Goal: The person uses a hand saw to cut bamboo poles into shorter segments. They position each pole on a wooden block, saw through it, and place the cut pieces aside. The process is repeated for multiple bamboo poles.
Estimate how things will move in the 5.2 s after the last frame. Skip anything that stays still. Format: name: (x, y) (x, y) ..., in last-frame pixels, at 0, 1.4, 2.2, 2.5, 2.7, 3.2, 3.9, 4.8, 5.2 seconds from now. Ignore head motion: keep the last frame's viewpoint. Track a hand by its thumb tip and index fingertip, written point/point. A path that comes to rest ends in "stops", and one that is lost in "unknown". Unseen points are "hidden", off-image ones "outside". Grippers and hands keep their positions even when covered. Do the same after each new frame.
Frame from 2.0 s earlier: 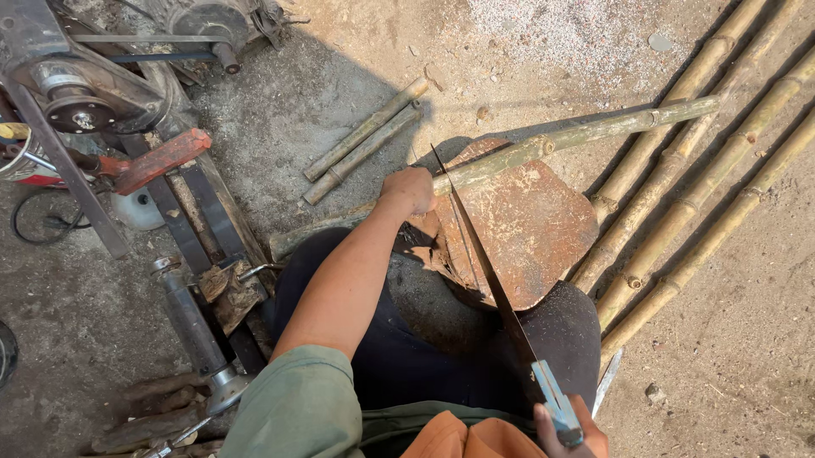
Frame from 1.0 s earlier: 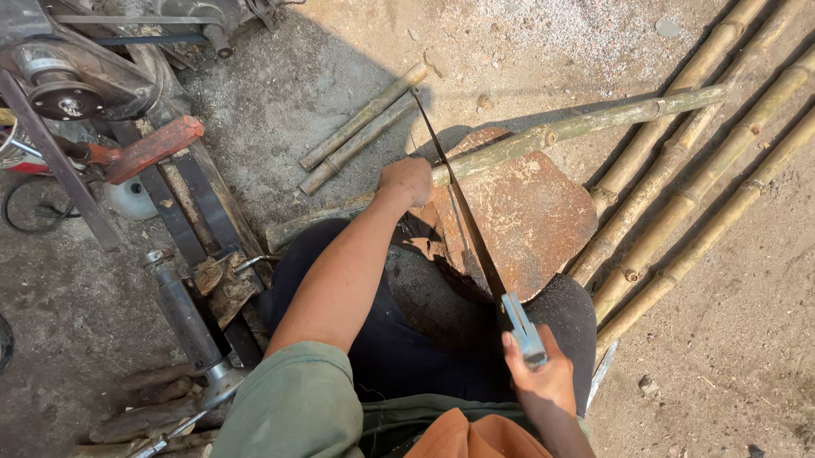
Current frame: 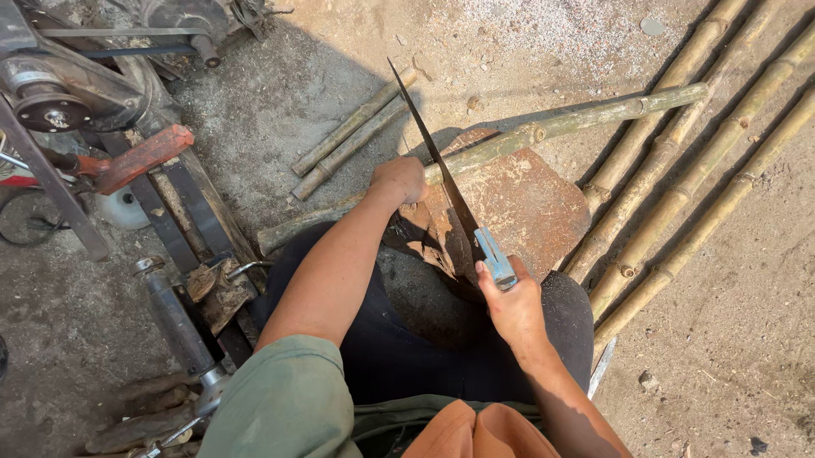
hand saw with blue handle: (460, 207) (501, 302) (472, 220) (482, 262) (482, 268) (497, 304) (489, 276) (478, 270) (457, 218)
left hand: (413, 189)/(407, 192) (416, 194)/(407, 193) (426, 203)/(410, 196) (422, 200)/(411, 198) (417, 201)/(407, 198) (413, 203)/(403, 200) (410, 202)/(404, 197) (415, 207)/(405, 202) (410, 209)/(403, 206)
right hand: (488, 279)/(500, 283) (519, 367)/(534, 360) (493, 294)/(508, 291) (503, 351)/(522, 346) (507, 348)/(524, 344) (522, 376)/(537, 367) (515, 356)/(531, 352) (506, 352)/(519, 347) (485, 294)/(498, 291)

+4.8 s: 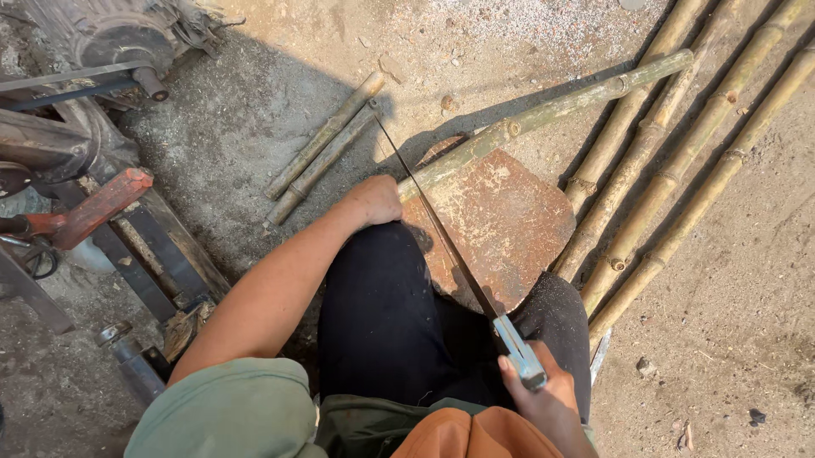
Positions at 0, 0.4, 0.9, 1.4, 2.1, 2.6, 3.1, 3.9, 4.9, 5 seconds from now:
hand saw with blue handle: (467, 275) (440, 223) (462, 256) (420, 179) (550, 210) (529, 212) (533, 229) (572, 216) stops
long greenish bamboo pole: (506, 131) (500, 128) (508, 126) (503, 104) (544, 86) (537, 54) (530, 75) (485, 237) (534, 256) (532, 249)
short greenish bamboo segment: hidden hidden hidden hidden (380, 94) (475, 78) (421, 103) (314, 205) (389, 299) (398, 313)
left hand: (397, 214)/(387, 208) (393, 215)/(385, 211) (407, 215)/(389, 207) (400, 206)/(388, 187) (406, 93)/(391, 67) (491, 84)/(484, 69) (437, 122)/(432, 98) (334, 229)/(355, 176) (401, 169)/(408, 183) (404, 171)/(413, 190)
right hand: (503, 358)/(517, 349) (476, 301)/(490, 295) (495, 355)/(514, 343) (449, 251)/(466, 248) (549, 276)/(525, 276) (485, 270)/(462, 272) (490, 278)/(465, 282) (578, 272)/(520, 292) (529, 348)/(510, 287) (528, 353)/(507, 287)

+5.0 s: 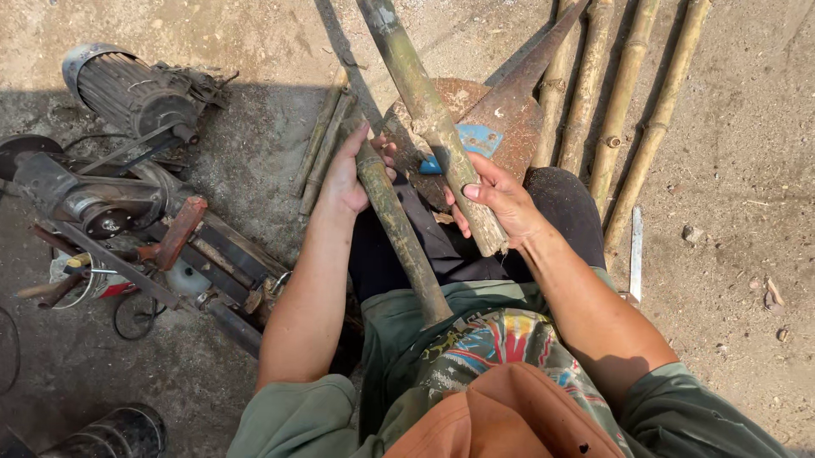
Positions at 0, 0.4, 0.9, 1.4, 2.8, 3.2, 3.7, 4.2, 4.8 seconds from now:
hand saw with blue handle: (508, 102) (508, 102) (508, 102) (508, 102) (508, 102) (508, 102) (508, 102) (505, 110) (532, 119)
long greenish bamboo pole: (420, 104) (416, 112) (399, 108) (409, 119) (404, 139) (409, 153) (420, 152) (404, 138) (369, 162)
short greenish bamboo segment: (400, 232) (383, 184) (411, 197) (425, 227) (338, 124) (327, 194) (292, 239) stops
left hand: (364, 123)/(381, 137) (358, 99)/(380, 82) (382, 123)/(409, 107) (402, 157)/(434, 145) (333, 147)/(318, 101) (333, 202)/(333, 156) (390, 164)/(391, 139) (377, 161)/(381, 137) (389, 171)/(378, 146)
right hand: (467, 191)/(447, 159) (467, 230)/(458, 187) (467, 232)/(450, 199) (444, 223)/(439, 197) (487, 186)/(461, 176) (509, 170)/(482, 176) (528, 117)/(505, 134) (465, 165)/(481, 155) (572, 186)/(589, 163)

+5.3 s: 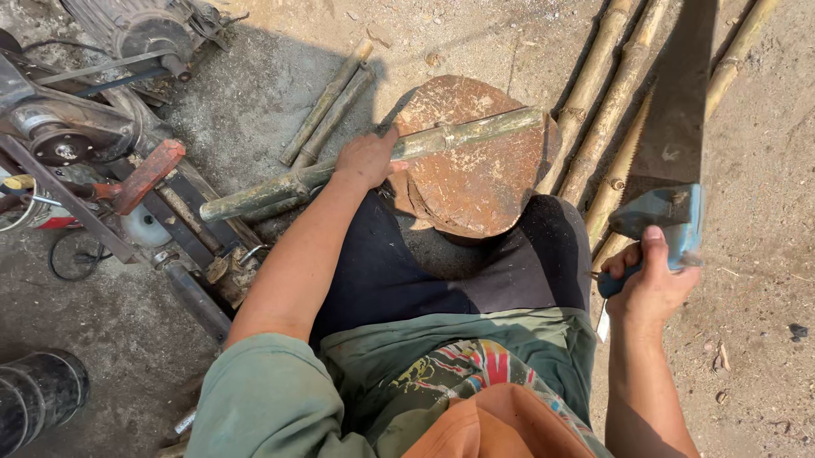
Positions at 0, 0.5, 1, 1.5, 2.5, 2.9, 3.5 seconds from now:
hand saw with blue handle: (669, 146) (500, 160) (482, 166) (436, 165) (412, 170) (407, 152) (436, 193)
long greenish bamboo pole: (378, 156) (359, 159) (359, 168) (332, 192) (312, 199) stops
left hand: (408, 171)/(395, 132) (393, 173)/(377, 140) (430, 158)/(399, 127) (398, 172)/(368, 133) (385, 165)/(388, 166) stops
right hand: (643, 234)/(673, 233) (511, 234)/(530, 220) (493, 242)/(513, 221) (468, 244)/(483, 224) (456, 255)/(472, 238) (454, 235)/(471, 225) (475, 272)/(492, 258)

